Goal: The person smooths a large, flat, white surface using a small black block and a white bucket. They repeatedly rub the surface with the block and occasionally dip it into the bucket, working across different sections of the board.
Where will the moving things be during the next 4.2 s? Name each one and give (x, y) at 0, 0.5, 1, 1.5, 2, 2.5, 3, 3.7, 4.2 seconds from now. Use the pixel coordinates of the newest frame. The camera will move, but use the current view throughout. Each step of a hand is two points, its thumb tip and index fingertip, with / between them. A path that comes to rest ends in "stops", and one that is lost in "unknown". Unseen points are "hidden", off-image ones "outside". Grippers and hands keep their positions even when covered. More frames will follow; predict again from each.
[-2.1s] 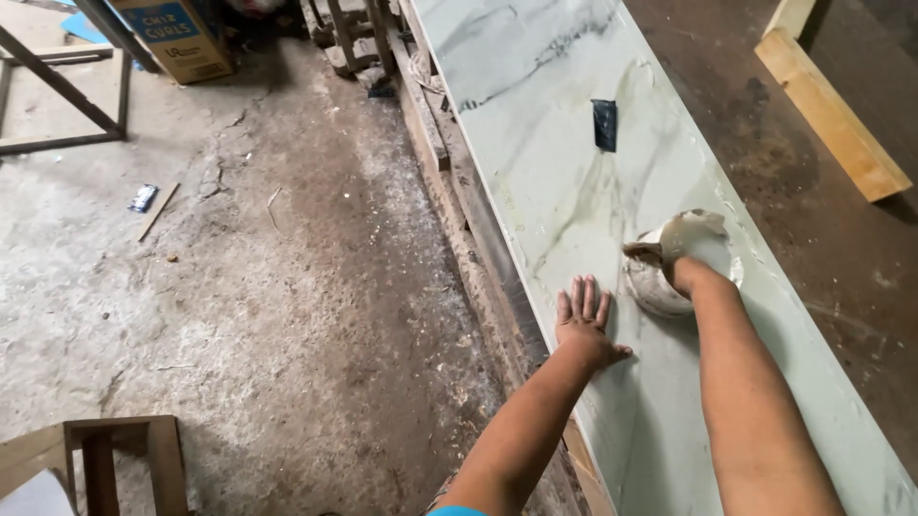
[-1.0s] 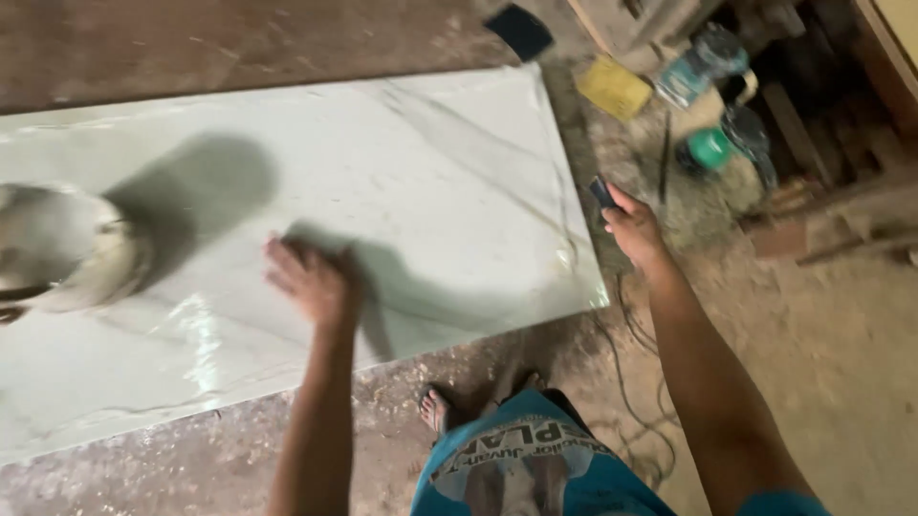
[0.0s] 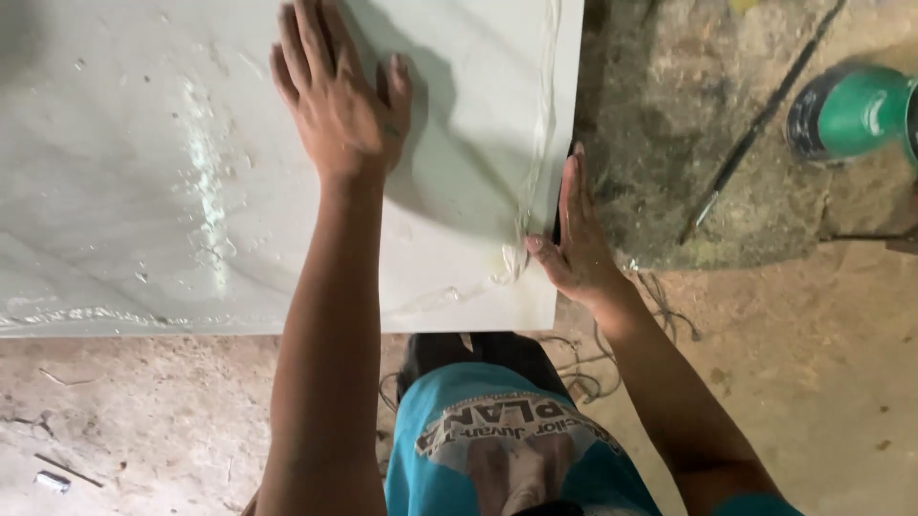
small black sanding block: (559, 215) outside outside outside (564, 210) (569, 187) (580, 37) outside outside
right hand: (534, 237)/(572, 161) outside outside outside (552, 255)/(571, 173) (538, 223)/(579, 131) (571, 57)/outside outside outside

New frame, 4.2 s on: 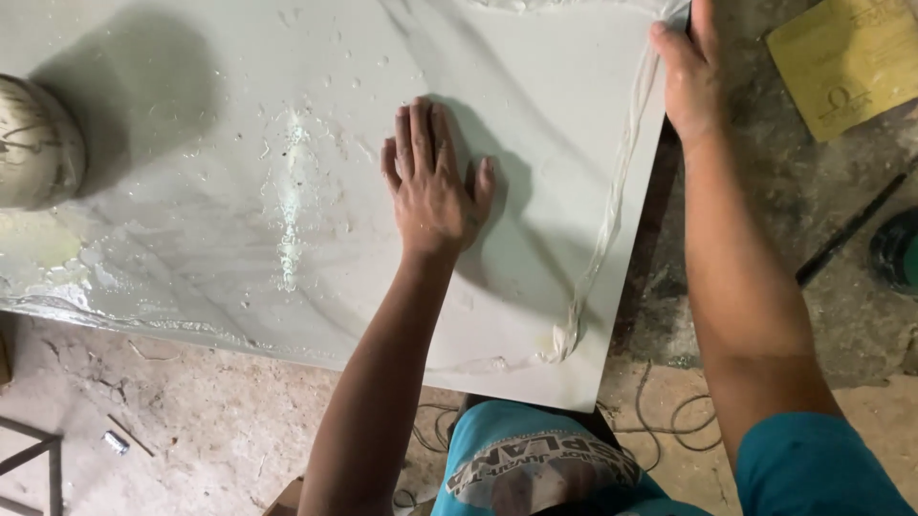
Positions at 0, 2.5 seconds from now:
small black sanding block: (684, 19) (605, 391)
left hand: (487, 160)/(433, 108) (483, 152)/(455, 116)
right hand: (660, 25)/outside (574, 401)/(624, 349)

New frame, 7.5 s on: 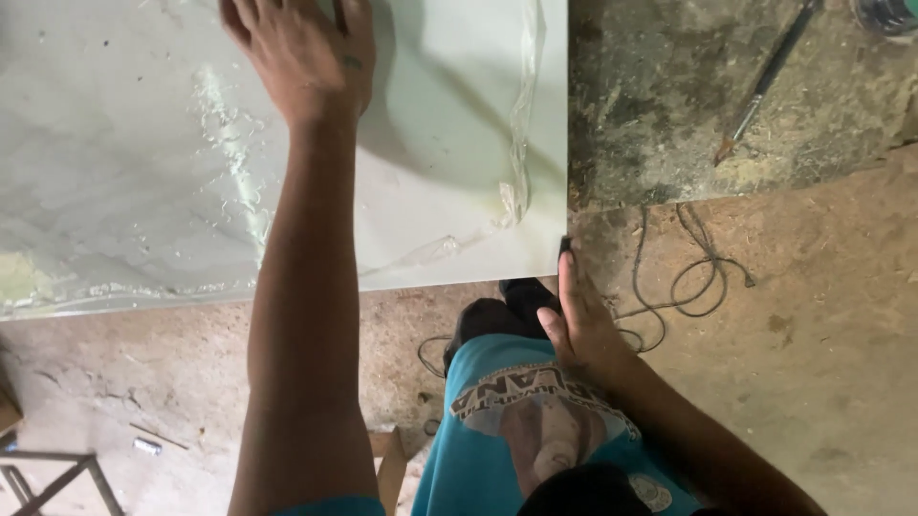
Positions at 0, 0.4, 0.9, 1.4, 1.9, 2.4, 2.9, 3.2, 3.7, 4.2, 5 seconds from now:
small black sanding block: (564, 252) (561, 147) outside (559, 53) (564, 125) (562, 38) (560, 8) outside (567, 290) (363, 333) outside
left hand: outside outside outside outside outside outside outside outside outside (253, 440)/(242, 426) outside
right hand: (543, 311)/(562, 254) (550, 196)/(573, 130) (548, 1)/outside outside (554, 167)/(576, 84) (553, 72)/(572, 4) outside (551, 5)/outside (568, 314)/(578, 263) (362, 336)/(368, 308) (135, 267)/(138, 249)

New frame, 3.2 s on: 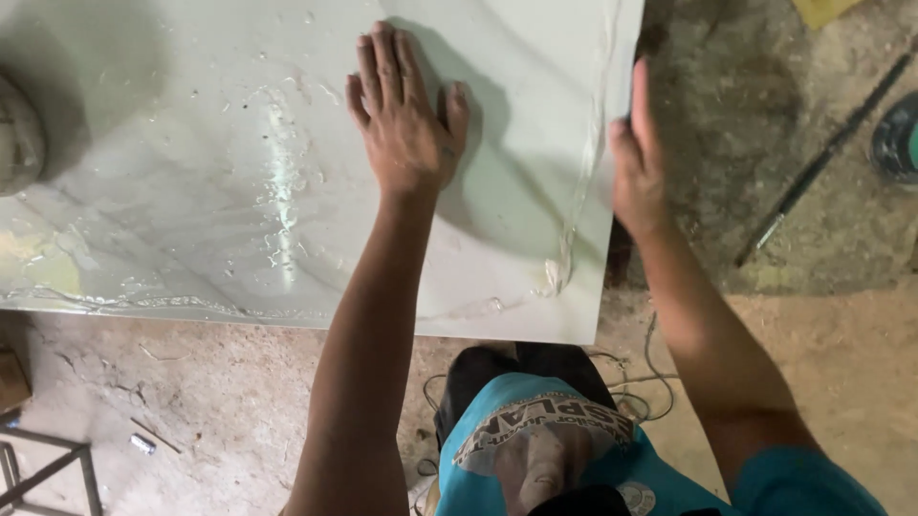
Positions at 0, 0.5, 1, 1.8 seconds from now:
small black sanding block: (630, 112) (597, 354) (416, 371) outside
left hand: (455, 83)/(396, 33) (465, 86)/(400, 26) (278, 450)/(269, 435) outside
right hand: (622, 125)/(640, 69) (597, 378)/(609, 330) (416, 375)/(425, 350) (236, 288)/(240, 273)

